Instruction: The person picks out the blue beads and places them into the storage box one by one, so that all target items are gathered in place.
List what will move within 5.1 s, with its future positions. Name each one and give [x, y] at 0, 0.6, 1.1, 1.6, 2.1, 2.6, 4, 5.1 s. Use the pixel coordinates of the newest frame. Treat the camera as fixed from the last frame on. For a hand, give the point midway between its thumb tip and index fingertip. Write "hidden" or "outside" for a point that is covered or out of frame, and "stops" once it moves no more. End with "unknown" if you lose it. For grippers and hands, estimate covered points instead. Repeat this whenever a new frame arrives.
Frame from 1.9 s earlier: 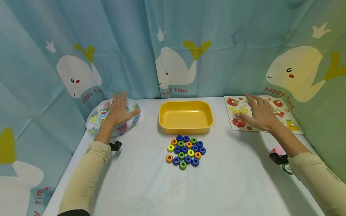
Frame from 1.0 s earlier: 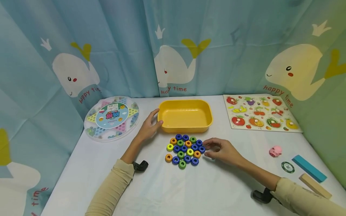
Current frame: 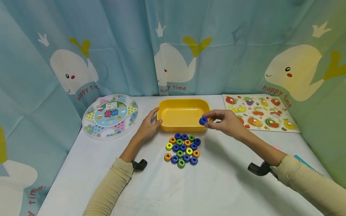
blue ring bead: [203, 121] [170, 110] [166, 119] stops
blue ring bead: [197, 142] [197, 142] [197, 142] [197, 142] [197, 142] [198, 142] [167, 110] [166, 114]
right hand: [211, 122] [177, 110] [173, 119] [176, 111] [205, 135] [205, 142] [175, 109] [185, 106]

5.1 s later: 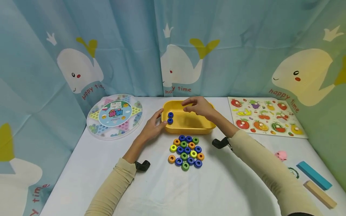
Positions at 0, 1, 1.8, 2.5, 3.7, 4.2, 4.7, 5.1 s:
blue ring bead: [198, 149] [198, 149] [203, 140] [179, 112] [176, 113] stops
right hand: [190, 107] [206, 149] [211, 140] [186, 112] [195, 113] [211, 164] [206, 167] [206, 167]

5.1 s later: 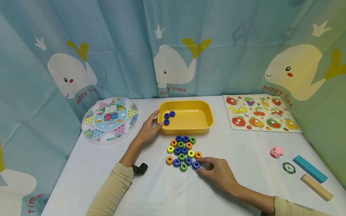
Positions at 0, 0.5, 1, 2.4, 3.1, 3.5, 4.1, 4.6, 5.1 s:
blue ring bead: [196, 165] [194, 131] [181, 112] [178, 114] stops
blue ring bead: [188, 161] [188, 161] [188, 161] [188, 161] [188, 161] [189, 161] [189, 161] [188, 142] [175, 116]
right hand: [204, 166] [201, 133] [188, 113] [195, 131] [196, 161] [195, 162] [194, 163] [195, 143] [182, 117]

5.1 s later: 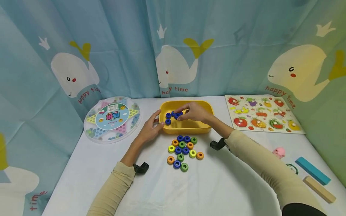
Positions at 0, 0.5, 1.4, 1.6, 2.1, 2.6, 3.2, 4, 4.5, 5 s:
blue ring bead: [177, 116] [174, 122] stops
blue ring bead: [177, 164] [177, 164] [177, 164] [177, 164] [177, 165] [177, 164] [181, 138] [176, 115] [175, 117] [175, 118]
right hand: [183, 117] [180, 122] [186, 142] [185, 158] [182, 164] [181, 165] [187, 139] [182, 116] stops

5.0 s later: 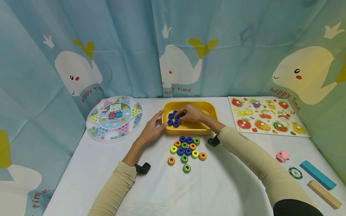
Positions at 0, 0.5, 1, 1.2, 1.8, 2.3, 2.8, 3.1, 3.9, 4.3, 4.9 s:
blue ring bead: [188, 152] [188, 152] [188, 152] [188, 152] [187, 152] [188, 153] [189, 123] [186, 116] [184, 122] stops
right hand: [183, 119] [188, 114] [195, 147] [194, 153] [194, 154] [193, 154] [196, 125] [192, 116] [190, 122] [195, 120] [197, 141]

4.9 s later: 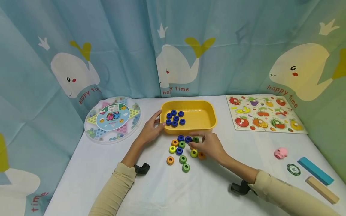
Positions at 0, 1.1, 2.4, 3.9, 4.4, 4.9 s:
blue ring bead: [188, 139] [188, 136] [187, 116] stops
right hand: [196, 140] [194, 136] [194, 115] [187, 141] stops

